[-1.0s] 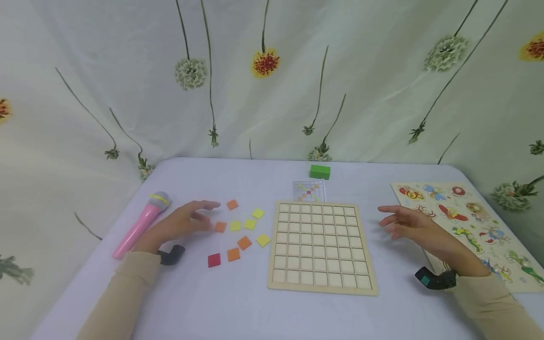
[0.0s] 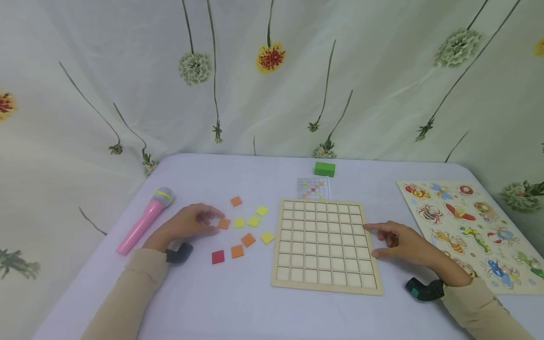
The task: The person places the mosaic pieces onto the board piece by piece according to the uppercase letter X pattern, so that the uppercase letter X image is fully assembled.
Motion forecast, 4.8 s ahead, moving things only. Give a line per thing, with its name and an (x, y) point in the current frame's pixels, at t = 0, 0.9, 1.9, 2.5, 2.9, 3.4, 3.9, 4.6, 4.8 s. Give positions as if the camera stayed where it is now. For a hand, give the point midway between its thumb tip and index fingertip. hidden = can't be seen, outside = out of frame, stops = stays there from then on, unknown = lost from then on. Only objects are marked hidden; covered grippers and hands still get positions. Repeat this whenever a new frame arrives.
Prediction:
orange square tile: (224, 224) (225, 223) (235, 212) (249, 207) (262, 207) (277, 206) (289, 207) (296, 212) (298, 214)
left hand: (211, 223) (212, 224) (222, 214) (235, 210) (248, 210) (263, 208) (276, 208) (282, 213) (283, 214)

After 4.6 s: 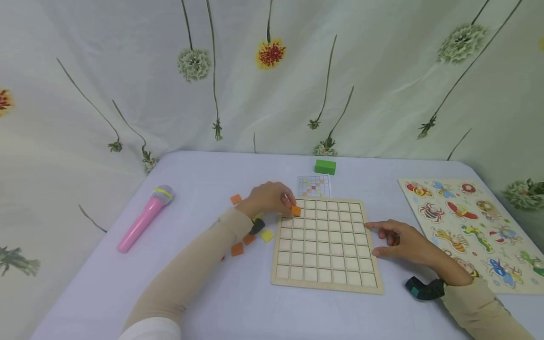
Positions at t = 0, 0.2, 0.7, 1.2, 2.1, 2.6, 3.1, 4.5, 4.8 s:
yellow square tile: (262, 208) (262, 208) (262, 208) (262, 208) (262, 208) (262, 208) (262, 208) (270, 199) (277, 198)
left hand: (282, 211) (283, 212) (284, 212) (284, 213) (266, 198) (253, 199) (249, 206) (257, 201) (263, 199)

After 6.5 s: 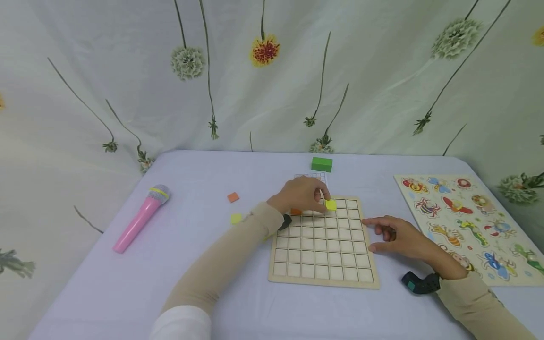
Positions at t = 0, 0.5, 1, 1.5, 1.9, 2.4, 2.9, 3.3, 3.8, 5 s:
yellow square tile: (331, 204) (339, 208) (342, 211) stops
left hand: (316, 207) (325, 209) (327, 212) (328, 213) (328, 212) (323, 205) (301, 190) (268, 185) (233, 174) (220, 196)

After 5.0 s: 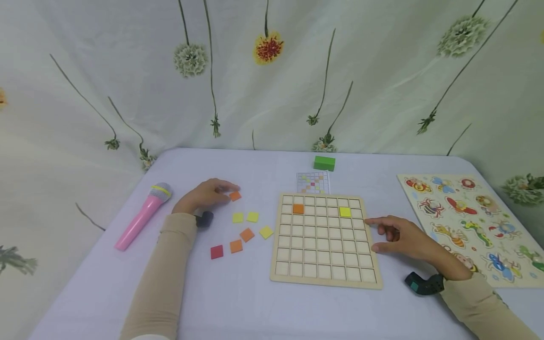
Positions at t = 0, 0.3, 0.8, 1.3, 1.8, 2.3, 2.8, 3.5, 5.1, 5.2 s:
orange square tile: (235, 195) (237, 197) (238, 196) (242, 192) (258, 190) (277, 193) (289, 205) (304, 213) (310, 220) (310, 220)
left hand: (222, 195) (222, 195) (224, 197) (227, 195) (243, 192) (263, 196) (275, 207) (290, 214) stops

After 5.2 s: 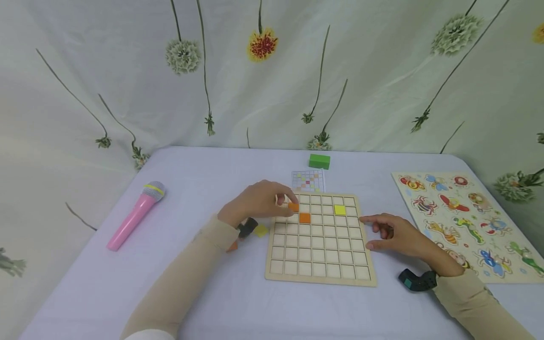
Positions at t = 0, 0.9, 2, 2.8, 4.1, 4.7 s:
yellow square tile: (233, 216) (233, 216) (234, 215) (239, 200) (280, 198) (310, 200)
left hand: (283, 210) (225, 205) (221, 214) (224, 201) (266, 200) (294, 202)

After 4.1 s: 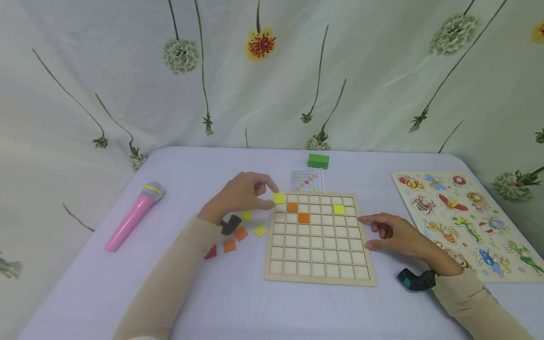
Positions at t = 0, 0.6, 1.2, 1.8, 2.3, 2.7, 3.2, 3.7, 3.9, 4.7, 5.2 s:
yellow square tile: (279, 198) (309, 200) (322, 209) (326, 217) stops
left hand: (265, 200) (293, 202) (307, 210) (312, 218) (313, 219) (313, 220) (303, 212) (282, 203) (271, 203) (212, 229) (201, 249)

